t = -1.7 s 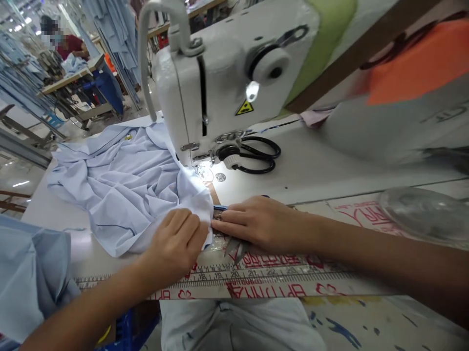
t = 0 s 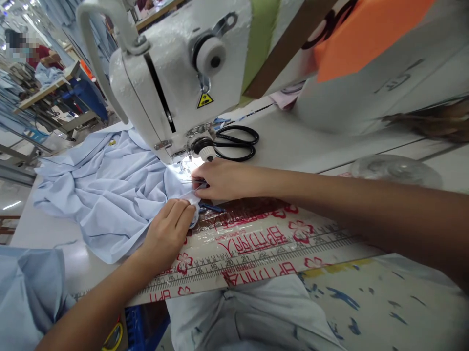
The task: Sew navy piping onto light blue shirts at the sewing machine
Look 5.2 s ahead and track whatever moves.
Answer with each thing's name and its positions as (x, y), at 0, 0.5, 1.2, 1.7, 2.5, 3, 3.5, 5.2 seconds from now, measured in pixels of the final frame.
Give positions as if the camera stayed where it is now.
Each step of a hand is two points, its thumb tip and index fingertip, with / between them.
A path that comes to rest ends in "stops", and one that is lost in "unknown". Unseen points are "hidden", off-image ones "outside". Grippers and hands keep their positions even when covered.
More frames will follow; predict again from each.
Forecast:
light blue shirt with navy piping: (116, 190) (115, 190) (119, 192) (114, 195) (108, 187) (107, 191) (103, 191) (109, 199)
small metal thread snips: (202, 184) (193, 183) (195, 183) (195, 178) (204, 187) (203, 189) outside hidden
left hand: (190, 216)/(197, 210) (194, 220)/(196, 216) (194, 219)/(198, 215) (192, 216)/(193, 214) (160, 186)/(161, 192) (165, 191)/(166, 194) (180, 203)/(187, 201) (193, 217)/(197, 214)
right hand: (199, 191)/(200, 191) (184, 193)/(192, 191) (191, 192)/(194, 189) (190, 189)/(193, 187) (196, 186)/(189, 185) (190, 186)/(190, 185) (201, 273)/(186, 284) unknown

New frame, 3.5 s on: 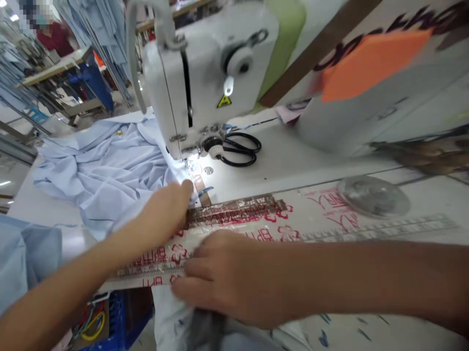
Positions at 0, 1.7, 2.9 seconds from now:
small metal thread snips: (205, 327) hidden (212, 194)
left hand: (181, 196)/(188, 195) (193, 210)/(196, 208) (193, 213)/(196, 209)

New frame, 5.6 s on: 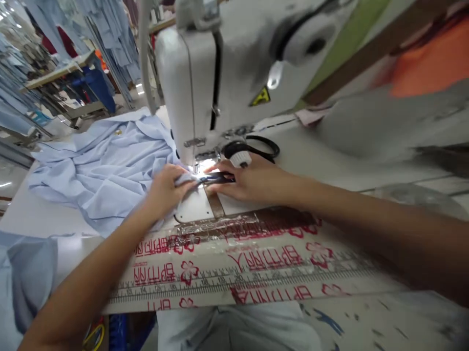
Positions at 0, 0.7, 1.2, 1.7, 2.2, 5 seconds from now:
light blue shirt with navy piping: (110, 171) (116, 170) (118, 170) (116, 169) (121, 167) (109, 165)
left hand: (194, 181)/(191, 184) (194, 181)/(193, 182) (201, 183)/(200, 182) (197, 179)/(192, 183) (201, 182)/(200, 183) (201, 201)/(206, 189)
right hand: (208, 184)/(213, 175) (208, 184)/(209, 177) (205, 181)/(215, 183) (212, 180)/(212, 176) (211, 183)/(205, 180) (218, 181)/(219, 180)

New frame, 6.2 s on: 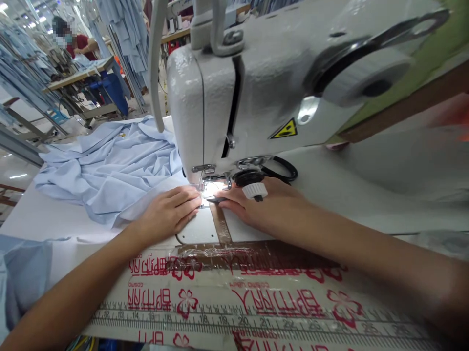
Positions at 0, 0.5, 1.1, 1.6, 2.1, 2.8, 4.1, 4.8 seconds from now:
light blue shirt with navy piping: (111, 168) (112, 168) (115, 165) (124, 181) (109, 170) (67, 237) (79, 229) (56, 245)
large black scissors: (273, 169) (273, 169) (273, 169) (273, 169) (273, 169) (273, 169) hidden (226, 276)
small metal thread snips: hidden (216, 200) (218, 213) (201, 250) (211, 258) (159, 253) hidden hidden
left hand: (198, 211)/(206, 203) (198, 210)/(206, 201) (193, 200)/(202, 193) (191, 187)/(193, 180) (166, 189)/(163, 194) (119, 278)/(125, 271) (131, 258)/(136, 249) (107, 269)/(118, 253)

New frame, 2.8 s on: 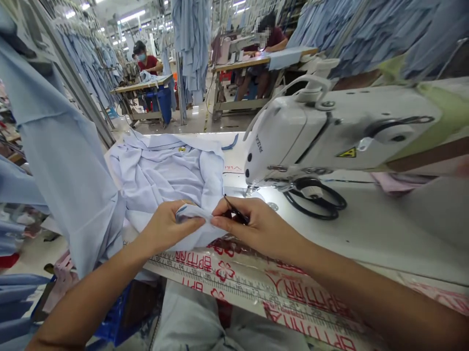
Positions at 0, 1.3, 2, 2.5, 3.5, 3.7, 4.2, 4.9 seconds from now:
light blue shirt with navy piping: (170, 185) (174, 184) (162, 188) (165, 187) (172, 189) (172, 189) (182, 214) (180, 225)
large black scissors: (308, 197) hidden (275, 255) (264, 221) (260, 247) (264, 247) (247, 236) (255, 237)
small metal thread snips: (237, 212) hidden hidden hidden (255, 243) (263, 249) (249, 243) (253, 243)
left hand: (204, 219)/(202, 220) (209, 213)/(205, 211) (199, 210)/(196, 208) (213, 212)/(210, 209) (211, 223)/(208, 231) (211, 224)/(209, 232) (200, 185)/(196, 193) (206, 166)/(203, 166)

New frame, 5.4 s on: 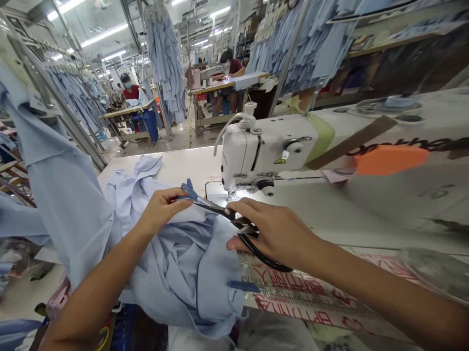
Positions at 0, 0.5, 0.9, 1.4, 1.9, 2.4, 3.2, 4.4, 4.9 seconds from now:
light blue shirt with navy piping: (180, 249) (180, 251) (185, 250) (185, 253) (185, 249) (188, 252) (194, 249) (193, 256) (179, 223)
large black scissors: (242, 229) (251, 212) (239, 210) (250, 232) (255, 229) (283, 224) (332, 217) stops
small metal thread snips: (245, 229) (248, 230) (249, 230) (251, 231) (252, 231) (255, 223) (259, 211) (254, 277) (211, 282)
left hand: (195, 202)/(194, 203) (205, 211)/(205, 210) (203, 208)/(203, 212) (207, 207)/(208, 208) (213, 214)/(210, 218) (197, 201)/(211, 206) (207, 223)/(206, 227) (210, 212)/(213, 230) (183, 126)/(180, 125)
right hand: (223, 238)/(226, 212) (225, 217)/(231, 205) (220, 216)/(217, 203) (233, 243)/(238, 211) (255, 225)/(247, 218) unknown

